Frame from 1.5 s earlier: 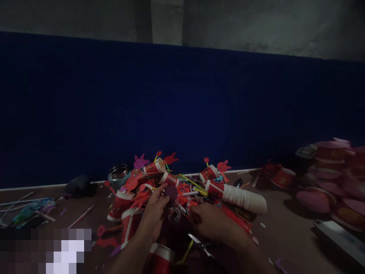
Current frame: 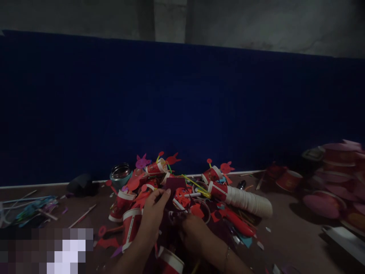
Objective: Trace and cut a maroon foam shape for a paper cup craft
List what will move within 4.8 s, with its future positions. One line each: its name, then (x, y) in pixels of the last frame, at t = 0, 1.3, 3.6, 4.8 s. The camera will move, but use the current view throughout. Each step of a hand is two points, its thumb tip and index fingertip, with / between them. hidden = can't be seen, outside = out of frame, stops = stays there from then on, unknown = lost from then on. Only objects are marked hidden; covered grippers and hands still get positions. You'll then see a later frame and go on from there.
small maroon foam piece: (174, 186) (172, 186) (199, 213) hidden
left hand: (170, 190)/(169, 196) (169, 190)/(167, 191) (196, 204)/(199, 202) (177, 253)/(186, 253)

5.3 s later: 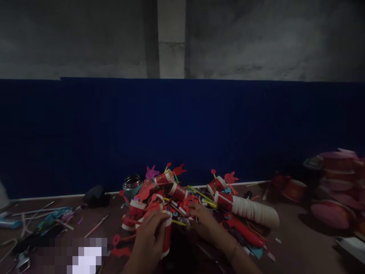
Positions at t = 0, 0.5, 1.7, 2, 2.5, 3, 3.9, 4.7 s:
red paper cup with yellow straw: (164, 232) (169, 216) (168, 225) (167, 224) (165, 217) (165, 217) (165, 217) (166, 226)
left hand: (165, 222)/(170, 218) (161, 219)/(168, 200) (172, 220)/(180, 209) (172, 221)/(182, 210) (170, 225)/(181, 212) (170, 225)/(179, 211) (167, 227)/(178, 214) (174, 219)/(176, 210)

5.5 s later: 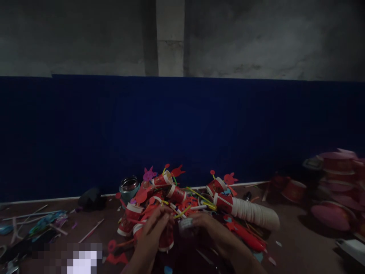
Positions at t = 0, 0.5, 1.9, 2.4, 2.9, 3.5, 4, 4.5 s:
small maroon foam piece: hidden hidden (203, 222) (202, 220) (197, 225) (203, 214) (205, 214) (197, 219)
clear tape roll: (185, 225) (185, 233) (200, 262) stops
left hand: (171, 215)/(172, 213) (175, 222)/(176, 228) (182, 258)/(188, 259) (185, 254)/(191, 256) (193, 212)/(199, 212) (196, 212)/(200, 218) (196, 220)/(198, 219) (194, 220)/(193, 220)
right hand: (192, 224)/(188, 230) (187, 214)/(183, 225) (210, 229)/(205, 218) (207, 227)/(206, 215) (203, 231)/(197, 216) (209, 209)/(208, 209) (210, 210)/(209, 209) (209, 220)/(205, 219)

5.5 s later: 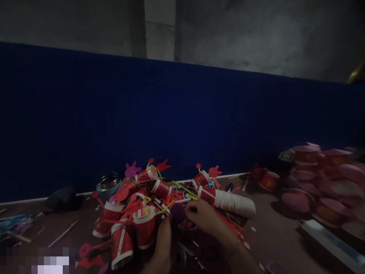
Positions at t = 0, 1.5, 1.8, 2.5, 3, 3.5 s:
small maroon foam piece: (178, 215) (187, 204) (187, 205) (187, 214) stops
right hand: (190, 212)/(187, 219) (192, 200)/(194, 205) (192, 203)/(194, 207) (195, 204)/(196, 213) (200, 216)/(191, 218) (191, 207)/(192, 215)

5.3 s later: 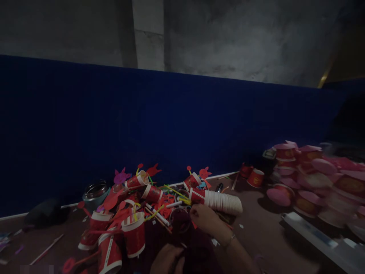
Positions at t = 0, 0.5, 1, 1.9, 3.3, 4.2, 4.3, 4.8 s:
maroon foam sheet with cutouts: (198, 250) (198, 250) (198, 250) (160, 234) (154, 236) hidden hidden hidden
right hand: (194, 213)/(191, 218) (181, 211)/(179, 212) (184, 214)/(179, 215) (182, 244)/(174, 242) (195, 220)/(190, 218) (181, 217)/(177, 212) (182, 217)/(177, 212) (186, 216)/(181, 210)

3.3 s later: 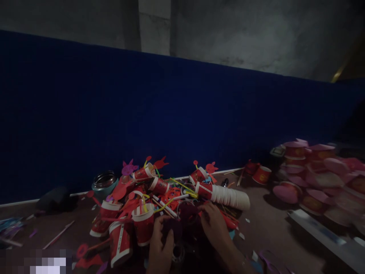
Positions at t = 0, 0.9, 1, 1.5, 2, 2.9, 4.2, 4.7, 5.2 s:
small maroon foam piece: (188, 214) (183, 209) (183, 209) (188, 210) (200, 211) hidden hidden hidden hidden
left hand: (172, 228)/(169, 218) (170, 236)/(172, 240) (170, 236)/(173, 240) (170, 236)/(172, 240) (171, 237)/(172, 241) (176, 226)/(175, 211) (175, 225)/(176, 230) (173, 219)/(174, 222) (168, 218)/(165, 208)
right hand: (203, 213)/(197, 211) (188, 210)/(184, 205) (189, 209)/(184, 205) (193, 209)/(188, 203) (205, 215)/(199, 212) (187, 222)/(186, 223) (180, 226)/(177, 232) (188, 213)/(182, 207) (184, 218)/(184, 217)

